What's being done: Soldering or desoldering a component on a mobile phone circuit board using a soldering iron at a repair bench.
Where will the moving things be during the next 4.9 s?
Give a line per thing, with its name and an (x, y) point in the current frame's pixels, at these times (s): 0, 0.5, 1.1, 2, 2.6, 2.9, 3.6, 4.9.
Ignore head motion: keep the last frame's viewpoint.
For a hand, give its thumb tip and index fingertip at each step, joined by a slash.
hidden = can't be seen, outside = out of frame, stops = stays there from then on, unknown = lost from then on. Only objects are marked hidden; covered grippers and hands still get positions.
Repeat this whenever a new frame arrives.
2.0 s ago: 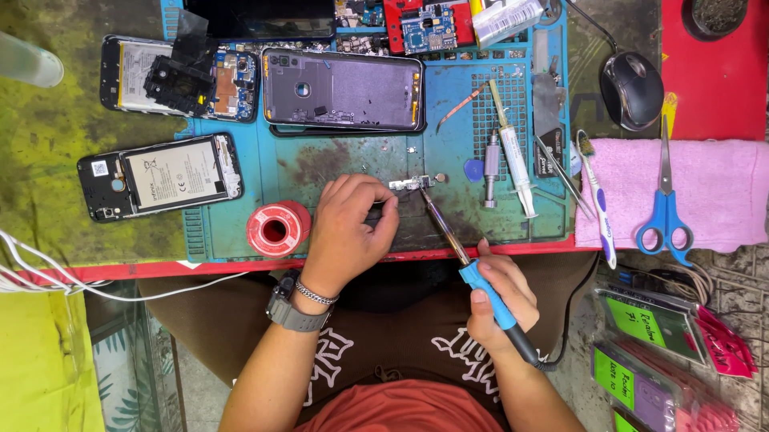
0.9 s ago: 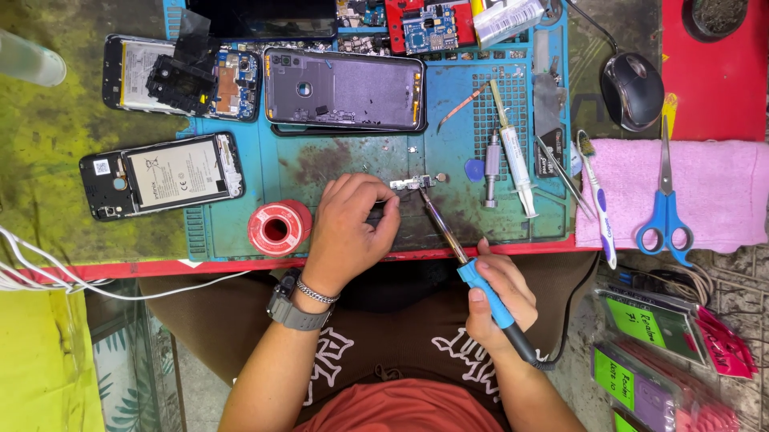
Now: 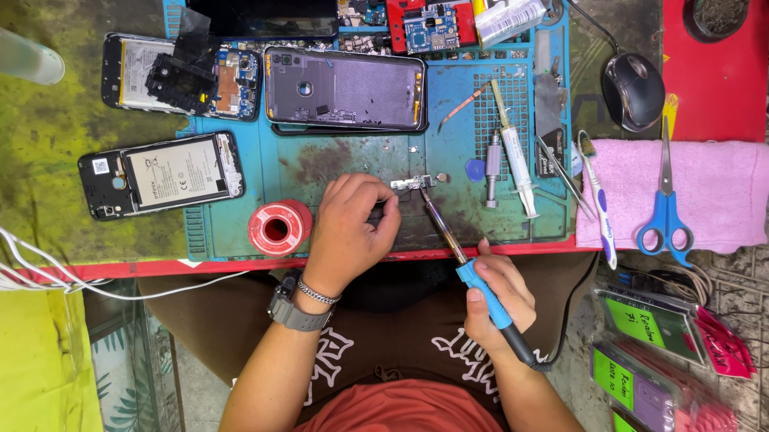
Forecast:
blue-handled soldering iron: (470, 276) (469, 275) (470, 276) (470, 276) (480, 273) (481, 274) (483, 274) (491, 258)
left hand: (391, 198)/(391, 205) (391, 198)/(391, 205) (391, 198)/(391, 205) (390, 199)/(390, 205) (397, 205)/(399, 204) (391, 203)/(395, 205) (401, 202)/(405, 201) (371, 185)/(379, 189)
right hand: (472, 286)/(474, 265) (472, 287)/(474, 266) (473, 287)/(474, 266) (473, 286)/(475, 265) (482, 287)/(485, 265) (483, 288)/(486, 266) (487, 288)/(490, 267) (493, 269)/(496, 253)

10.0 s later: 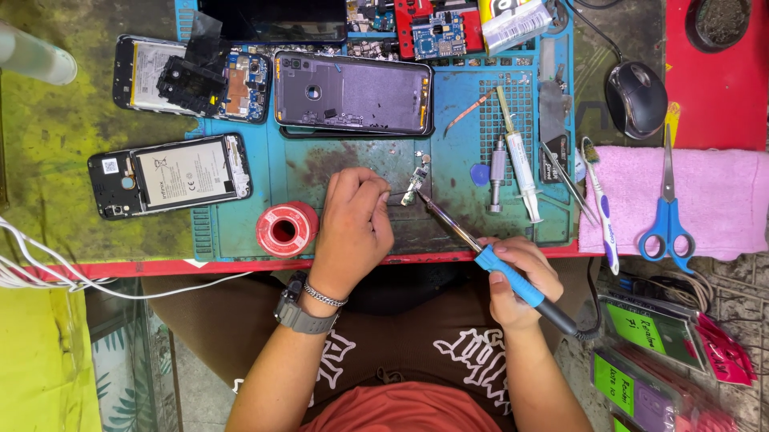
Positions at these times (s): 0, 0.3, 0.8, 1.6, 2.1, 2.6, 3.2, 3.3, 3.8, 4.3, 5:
blue-handled soldering iron: (490, 259) (492, 260) (490, 260) (492, 261) (507, 261) (511, 256) (507, 254) (504, 255) (469, 270) (460, 273) (457, 274)
small narrow phone circuit board: (415, 185) (415, 185) (415, 185) (415, 185) (415, 185) (416, 186) (388, 192) (388, 192) (392, 191) stops
left hand: (379, 192)/(386, 194) (379, 191)/(387, 195) (379, 191)/(387, 195) (379, 191)/(387, 195) (399, 205)/(387, 201) (396, 205)/(396, 199) (369, 206)/(365, 182) (368, 206)/(364, 186) (366, 197)/(370, 197) (373, 198)/(375, 197) (379, 195)/(378, 199)
right hand: (492, 269)/(495, 254) (495, 271)/(497, 255) (494, 269)/(495, 253) (496, 270)/(498, 256) (515, 270)/(517, 254) (517, 267)/(521, 249) (512, 264)/(516, 246) (511, 263)/(514, 248) (471, 279)/(475, 263) (461, 282)/(467, 264) (458, 281)/(463, 264)

